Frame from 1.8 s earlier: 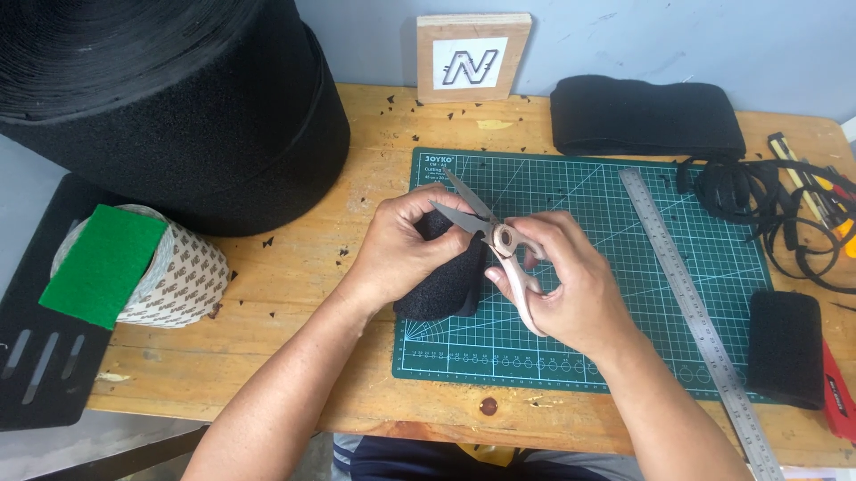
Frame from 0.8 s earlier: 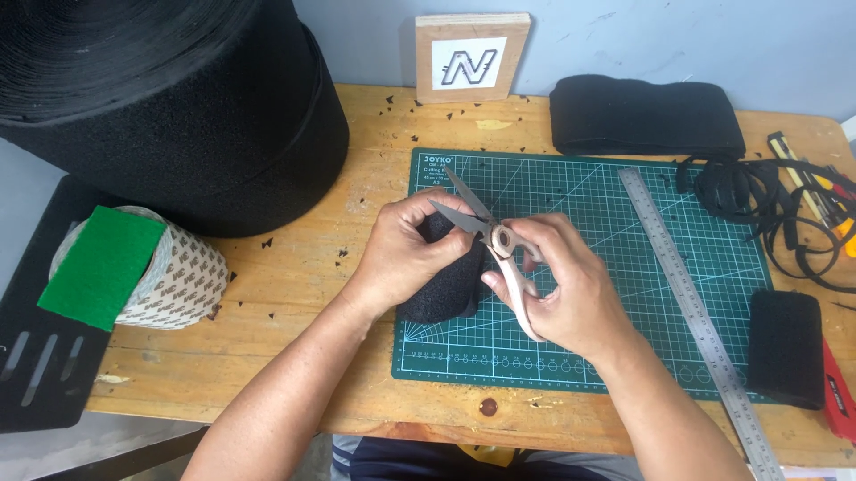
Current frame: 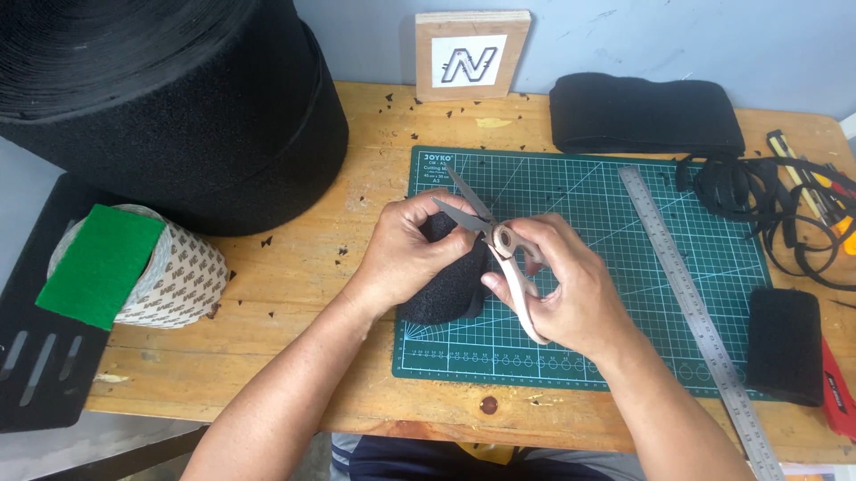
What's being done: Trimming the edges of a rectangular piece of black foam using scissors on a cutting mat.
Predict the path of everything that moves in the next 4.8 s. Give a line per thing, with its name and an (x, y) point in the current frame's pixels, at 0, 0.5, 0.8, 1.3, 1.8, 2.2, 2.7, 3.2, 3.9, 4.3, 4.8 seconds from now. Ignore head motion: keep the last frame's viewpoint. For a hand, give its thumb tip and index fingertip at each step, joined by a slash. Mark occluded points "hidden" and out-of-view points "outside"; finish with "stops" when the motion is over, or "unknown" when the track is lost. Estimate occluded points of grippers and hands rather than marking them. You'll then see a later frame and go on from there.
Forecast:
black rectangular foam piece: (448, 282) (449, 285) (447, 285) (448, 285) (447, 286) (450, 279) (489, 245) (515, 207) (468, 213) (457, 197) (457, 196)
scissors with beige handles: (504, 240) (504, 243) (503, 244) (504, 243) (503, 246) (545, 220) (587, 196) (668, 170) (624, 194) (612, 218) (606, 237)
left hand: (480, 231)/(483, 213) (481, 233)/(487, 213) (478, 233)/(486, 214) (479, 235)/(486, 218) (478, 233)/(488, 218) (480, 225)/(485, 212) (472, 207)/(482, 201) (422, 202)/(416, 205) (405, 175)/(400, 168) (396, 159)/(390, 150) (397, 158)/(390, 151)
right hand: (489, 283)/(502, 230) (491, 287)/(500, 231) (490, 289)/(499, 232) (490, 290)/(499, 235) (489, 290)/(499, 238) (516, 264)/(524, 224) (544, 236)/(566, 204) (615, 204)/(639, 188) (592, 223)/(618, 218) (586, 241)/(611, 241) (581, 263)/(629, 280)

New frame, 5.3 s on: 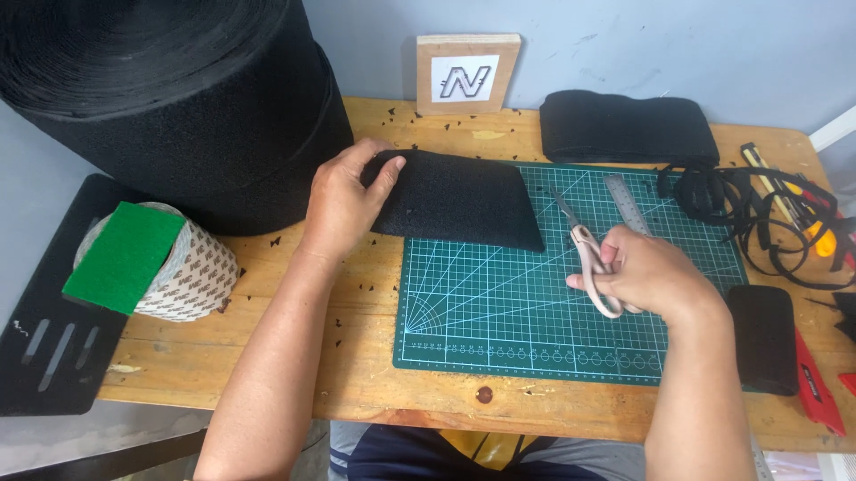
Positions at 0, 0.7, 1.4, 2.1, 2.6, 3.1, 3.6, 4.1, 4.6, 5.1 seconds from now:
black rectangular foam piece: (455, 200) (482, 239) (502, 231) (460, 237) (477, 272) (476, 271) (475, 272) (464, 282) (459, 269) (455, 246)
scissors with beige handles: (583, 240) (582, 231) (582, 231) (582, 231) (582, 231) (582, 231) (582, 231) (582, 231) (581, 233) (590, 216)
left hand: (400, 163)/(394, 156) (454, 193)/(458, 181) (464, 206)/(452, 166) (435, 169)/(440, 148) (479, 211)/(494, 179) (469, 197)/(492, 180) (478, 200)/(492, 187) (475, 227)/(480, 214) (469, 204)/(468, 197) (482, 186)/(458, 181)
right hand: (566, 285)/(609, 273) (505, 263)/(516, 201) (544, 215)/(540, 204) (492, 253)/(500, 234) (528, 222)/(533, 214) (536, 221)/(535, 216) (537, 224)/(538, 212) (515, 231)/(517, 226) (558, 258)/(596, 238) (573, 233)/(591, 227)

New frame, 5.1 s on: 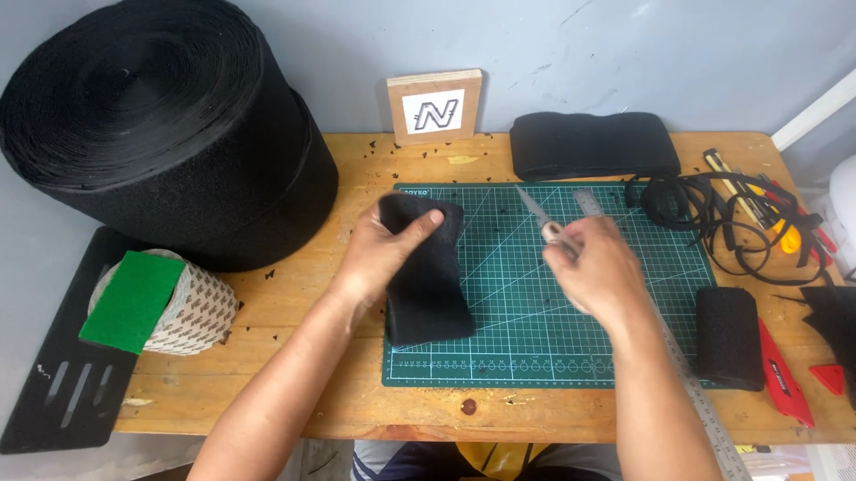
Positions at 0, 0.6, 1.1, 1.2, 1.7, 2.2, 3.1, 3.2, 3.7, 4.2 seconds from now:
black rectangular foam piece: (428, 274) (366, 252) (365, 255) (360, 252) (405, 271) (445, 277) (440, 282) (438, 282) (442, 279) (414, 227)
scissors with beige handles: (555, 235) (520, 250) (563, 236) (563, 237) (553, 223) stops
left hand: (447, 218)/(427, 214) (365, 189)/(351, 196) (366, 189)/(359, 195) (357, 186)/(351, 192) (415, 217)/(405, 215) (451, 234)/(458, 225) (438, 227)/(450, 216) (441, 226)/(453, 215) (432, 221)/(442, 212) (375, 187)/(380, 184)
right hand: (540, 253)/(559, 244) (517, 279)/(520, 264) (563, 254)/(582, 245) (564, 254)/(583, 244) (522, 228)/(535, 215) (492, 245)/(491, 235) (489, 256)/(487, 259) (487, 255)/(488, 257) (566, 231)/(586, 219) (532, 255)/(533, 246)

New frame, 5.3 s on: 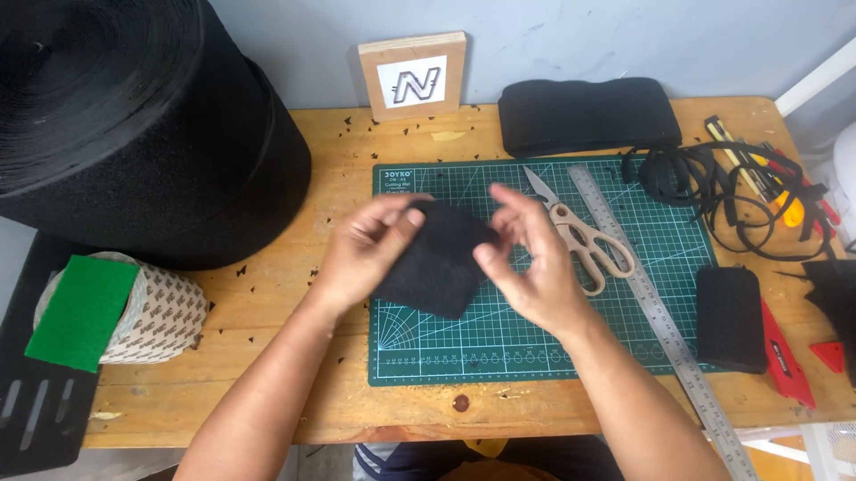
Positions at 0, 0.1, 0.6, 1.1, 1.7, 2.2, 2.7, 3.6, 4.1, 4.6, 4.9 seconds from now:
black rectangular foam piece: (436, 261) (441, 274) (496, 211) (476, 184) (463, 189) (451, 183) (448, 180) (373, 270) stops
left hand: (419, 211)/(424, 199) (435, 229)/(444, 214) (427, 237)/(430, 219) (374, 186)/(367, 177) (400, 191)/(369, 156) (357, 173)/(359, 160) (341, 167)/(342, 155) (436, 232)/(434, 217) stops
right hand: (478, 249)/(490, 194) (473, 249)/(470, 228) (595, 181)/(604, 170) (584, 182)/(595, 171) (538, 204)/(545, 182) (541, 203)/(537, 196) (556, 196)/(548, 185) (466, 258)/(459, 246) (462, 266)/(453, 256) (554, 241)/(588, 218) (552, 241)/(581, 224)

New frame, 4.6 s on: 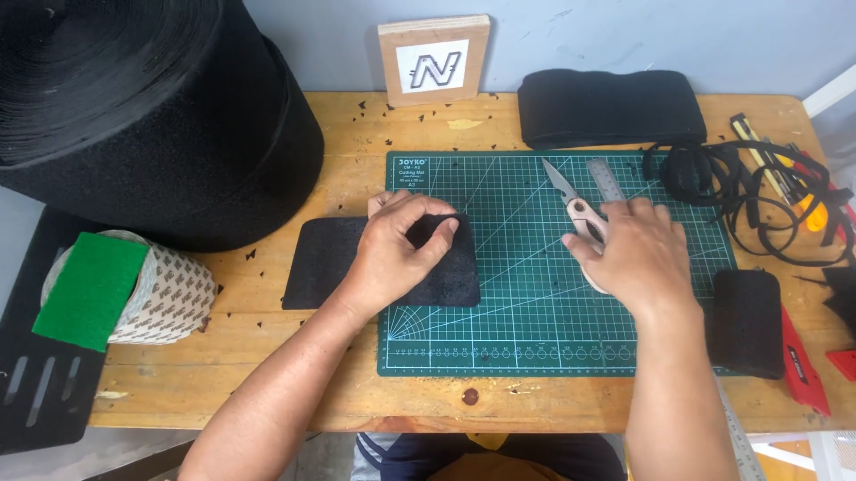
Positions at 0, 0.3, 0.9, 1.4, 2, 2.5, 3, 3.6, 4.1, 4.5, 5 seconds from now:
black rectangular foam piece: (383, 262) (382, 263) (380, 258) (388, 251) (420, 277) (421, 299) (432, 333) (437, 291) (411, 222) (433, 196) (446, 202)
scissors with beige handles: (582, 215) (576, 220) (563, 194) (553, 203) (527, 229) (523, 238) (512, 243) (494, 218) (519, 236) (588, 206) (624, 205)
left hand: (453, 225)/(456, 216) (452, 225)/(455, 214) (435, 211)/(434, 201) (386, 172)/(385, 167) (415, 189)/(411, 189) (469, 236)/(456, 167) (471, 246)/(477, 236) (430, 198)/(430, 179) (325, 140)/(320, 124) (327, 138)/(321, 131) (338, 140)/(334, 137)
right hand: (571, 239)/(607, 216) (569, 239)/(599, 222) (566, 223)/(534, 178) (553, 208)/(523, 211) (496, 245)/(496, 231) (487, 248)/(491, 243) (480, 259)/(482, 247) (505, 244)/(495, 215) (513, 254)/(516, 233) (543, 210)/(554, 200) (556, 206)/(573, 197)

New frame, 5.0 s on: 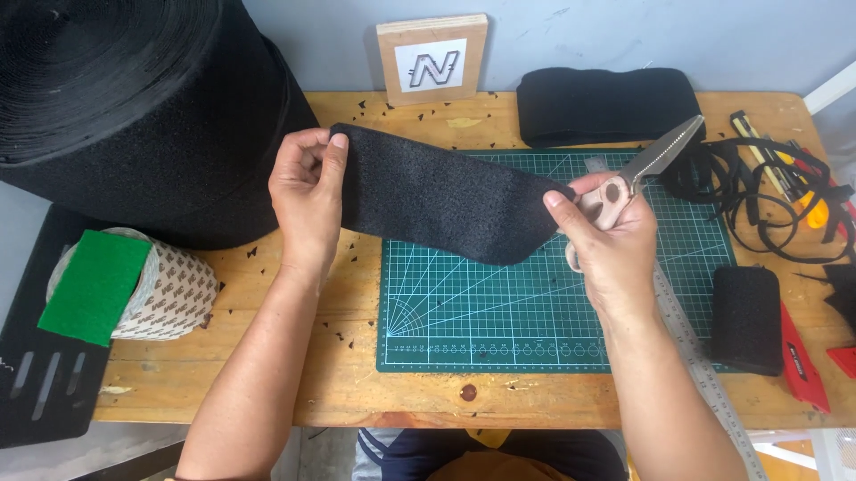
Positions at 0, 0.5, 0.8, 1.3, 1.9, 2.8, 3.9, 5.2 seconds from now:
black rectangular foam piece: (444, 198) (463, 168) (446, 172) (424, 217) (455, 266) (436, 233) (467, 238) (477, 225)
scissors with beige handles: (613, 195) (631, 187) (602, 192) (574, 201) (547, 228) (517, 239) (572, 213) (566, 206)
left hand: (337, 137)/(333, 134) (366, 153)/(358, 131) (358, 146)/(353, 135) (376, 162)/(367, 152) (451, 237)/(454, 196) (425, 190)/(422, 168) (438, 214)/(445, 197) (426, 220)/(429, 196)
right hand: (553, 201)/(570, 192) (578, 183)/(594, 183) (553, 192)/(567, 193) (547, 199)/(553, 203) (504, 233)/(507, 221) (482, 250)/(490, 243) (523, 223)/(530, 213) (551, 201)/(563, 195)

